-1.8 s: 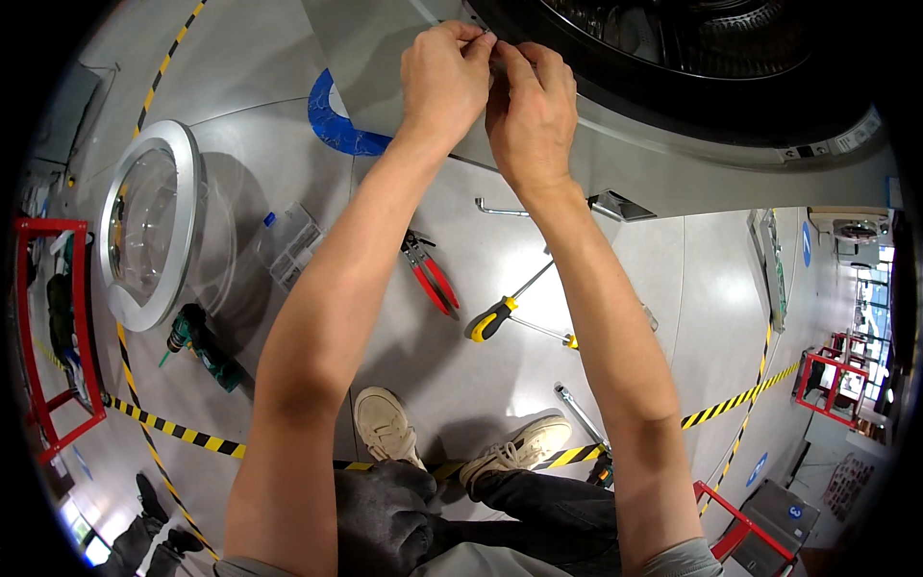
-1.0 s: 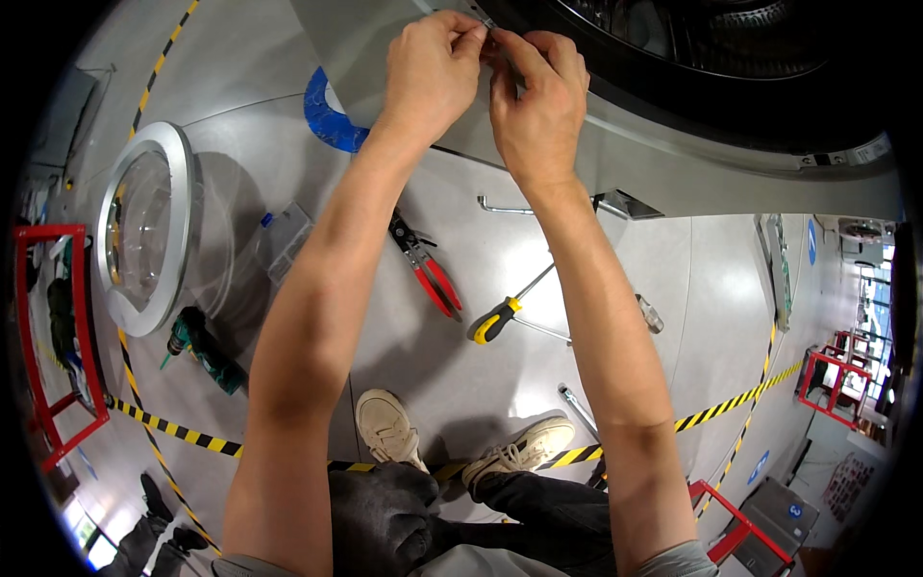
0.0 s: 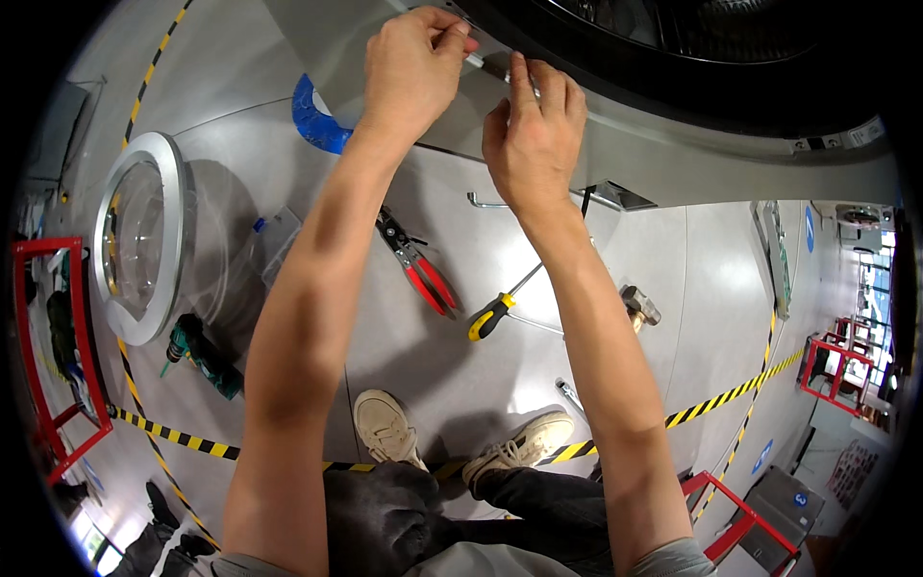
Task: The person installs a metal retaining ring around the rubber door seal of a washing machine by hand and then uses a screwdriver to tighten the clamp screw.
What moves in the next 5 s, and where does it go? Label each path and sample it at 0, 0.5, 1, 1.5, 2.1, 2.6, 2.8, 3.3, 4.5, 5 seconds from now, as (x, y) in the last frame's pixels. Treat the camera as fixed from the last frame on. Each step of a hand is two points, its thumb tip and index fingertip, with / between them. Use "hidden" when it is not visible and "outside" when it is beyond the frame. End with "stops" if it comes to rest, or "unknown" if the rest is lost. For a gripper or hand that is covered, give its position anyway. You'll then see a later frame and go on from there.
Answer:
thin metal wire retaining ring: (470, 27) (463, 20) (465, 23) (455, 20) (444, 21) (443, 16) (448, 17) (455, 16) (447, 6) (449, 11)
left hand: (463, 26)/(458, 31) (462, 26)/(453, 32) (458, 26)/(454, 30) (447, 28)/(451, 28) (435, 29)/(447, 31) (430, 27)/(446, 19) (437, 27)/(448, 20) (447, 21)/(451, 25) stops
right hand: (510, 111)/(519, 58) (505, 122)/(520, 65) (483, 28)/(504, 10) (467, 21)/outside (490, 16)/(497, 5) (472, 16)/(494, 14) (472, 23)/(491, 7) (556, 93)/(564, 55) unknown

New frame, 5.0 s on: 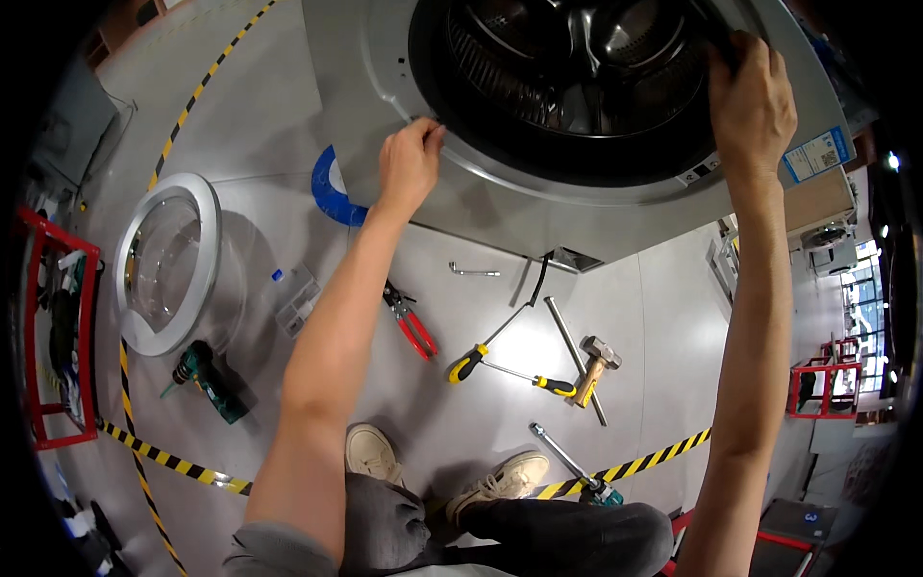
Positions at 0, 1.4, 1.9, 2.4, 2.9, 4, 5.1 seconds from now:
left hand: (438, 129)/(436, 132) (355, 217)/(347, 217) (438, 130)/(431, 125) (437, 126)/(434, 125) (433, 124)/(428, 125) (435, 130)/(436, 132) (428, 121)/(426, 122)
right hand: (714, 42)/(737, 32) (452, 127)/(465, 110) (453, 125)/(467, 110) (452, 125)/(466, 113) stops

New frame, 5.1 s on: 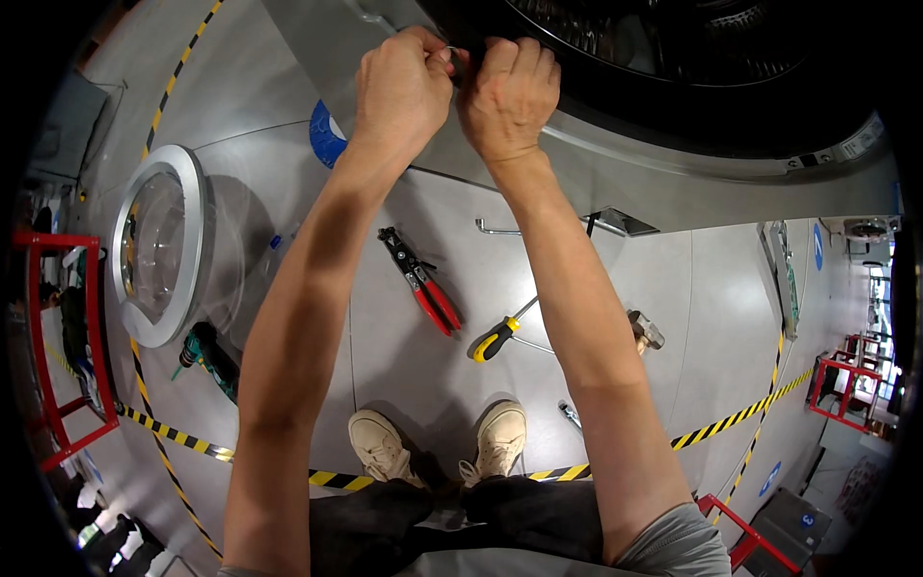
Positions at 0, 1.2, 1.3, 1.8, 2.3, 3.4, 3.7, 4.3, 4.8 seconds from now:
thin metal wire retaining ring: (456, 56) (462, 59) (462, 58) (463, 61) (458, 57) (463, 59) (473, 65) (455, 60) (454, 63)
left hand: (439, 49)/(438, 51) (478, 81)/(467, 51) (484, 86)/(471, 51) (492, 88)/(476, 53) (445, 103)/(439, 84) unknown
right hand: (465, 52)/(492, 45) (462, 52)/(491, 46) (462, 50)/(491, 45) (470, 53)/(492, 48) (469, 67)/(494, 43) (467, 62)/(495, 39) (467, 63)/(496, 39) (466, 67)/(490, 42) (463, 71)/(489, 46)

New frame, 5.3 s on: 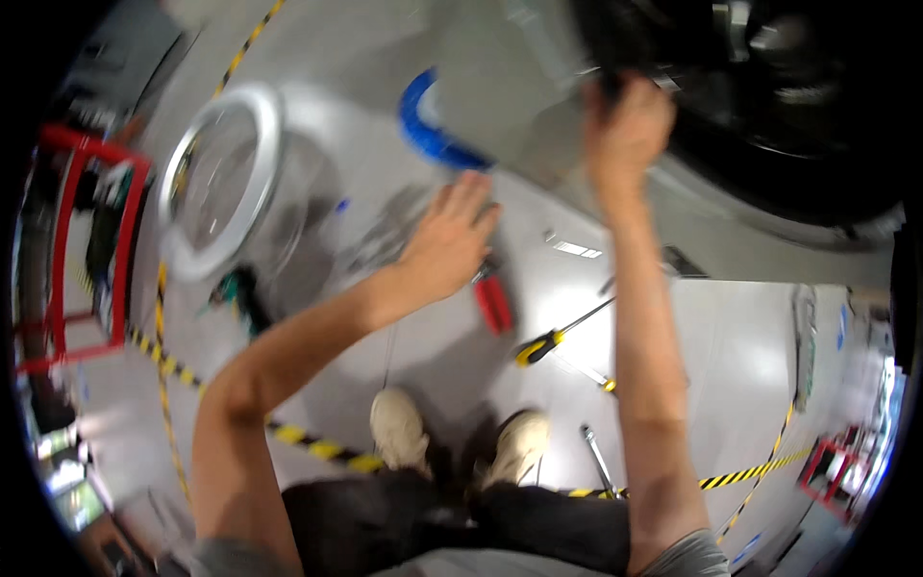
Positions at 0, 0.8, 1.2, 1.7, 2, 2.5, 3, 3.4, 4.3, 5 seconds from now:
thin metal wire retaining ring: (591, 76) (611, 69) (609, 71) (606, 74) (595, 68) (590, 63) (589, 71) (589, 70) (590, 59) (594, 69)
left hand: (484, 248)/(501, 206) (269, 389)/(255, 406) (278, 395)/(267, 406) (260, 398)/(252, 417) (262, 403)/(255, 423) (267, 392)/(254, 409) (269, 399)/(259, 415) (268, 393)/(259, 411) stops
right hand: (591, 83)/(623, 71) (621, 88)/(662, 74) (596, 113)/(633, 71) (626, 92)/(654, 76) (617, 80)/(647, 75) (611, 71)/(637, 75) (606, 89)/(641, 75) (592, 86)/(638, 78) (597, 70)/(633, 83) (590, 92)/(639, 77)

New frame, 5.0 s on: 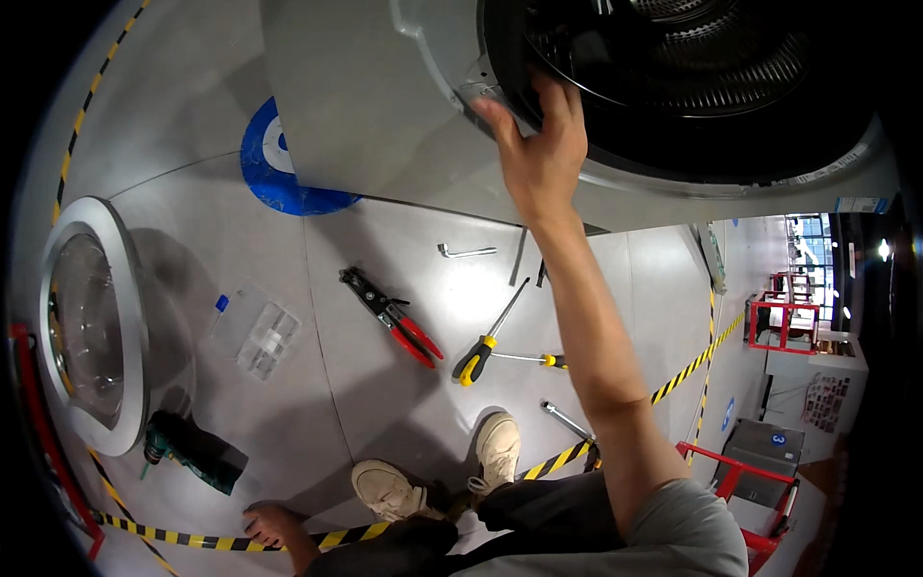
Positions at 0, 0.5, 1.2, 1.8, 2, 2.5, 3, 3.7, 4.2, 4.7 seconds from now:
left hand: (241, 514)/(248, 534) (239, 507)/(244, 528) (247, 404)/(205, 386) (468, 176)/(471, 100) (464, 168)/(472, 96) (450, 190)/(455, 123) (449, 122)/(418, 86) (464, 93)/(458, 105) (638, 53)/outside (622, 73)/outside
right hand: (472, 105)/(528, 75) (530, 153)/(570, 101) (521, 149)/(547, 112) (507, 138)/(544, 107) (501, 134)/(541, 107) (503, 133)/(539, 104) (496, 145)/(537, 108) (536, 173)/(589, 112) (792, 113)/(847, 116) (769, 118)/(829, 120)

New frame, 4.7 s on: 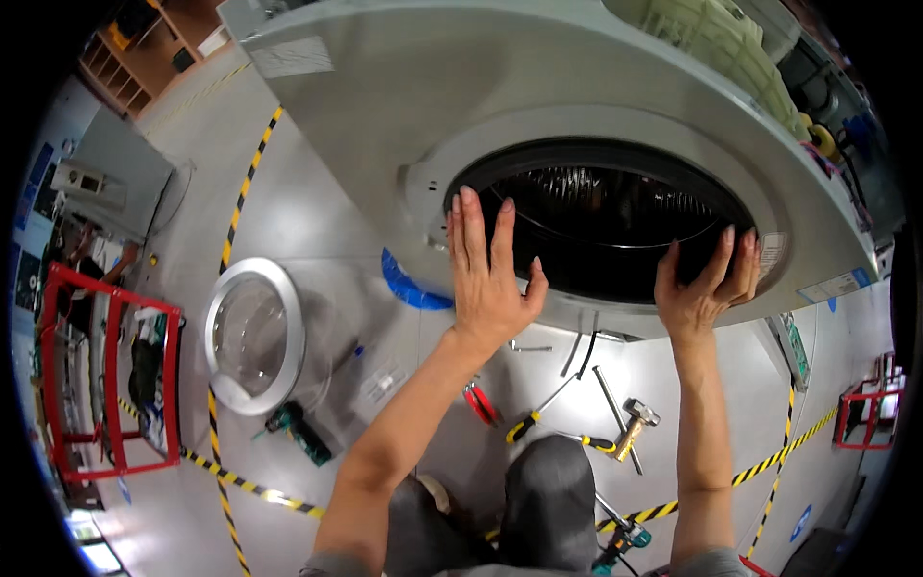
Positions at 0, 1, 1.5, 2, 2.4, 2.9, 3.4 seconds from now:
left hand: (529, 261)/(501, 203) (465, 431)/(450, 404) (507, 450)/(501, 393) (504, 448)/(505, 391) (515, 421)/(510, 376) (501, 424)/(500, 390) (494, 337)/(479, 314)
right hand: (682, 243)/(728, 225) (775, 165)/(814, 127) unknown

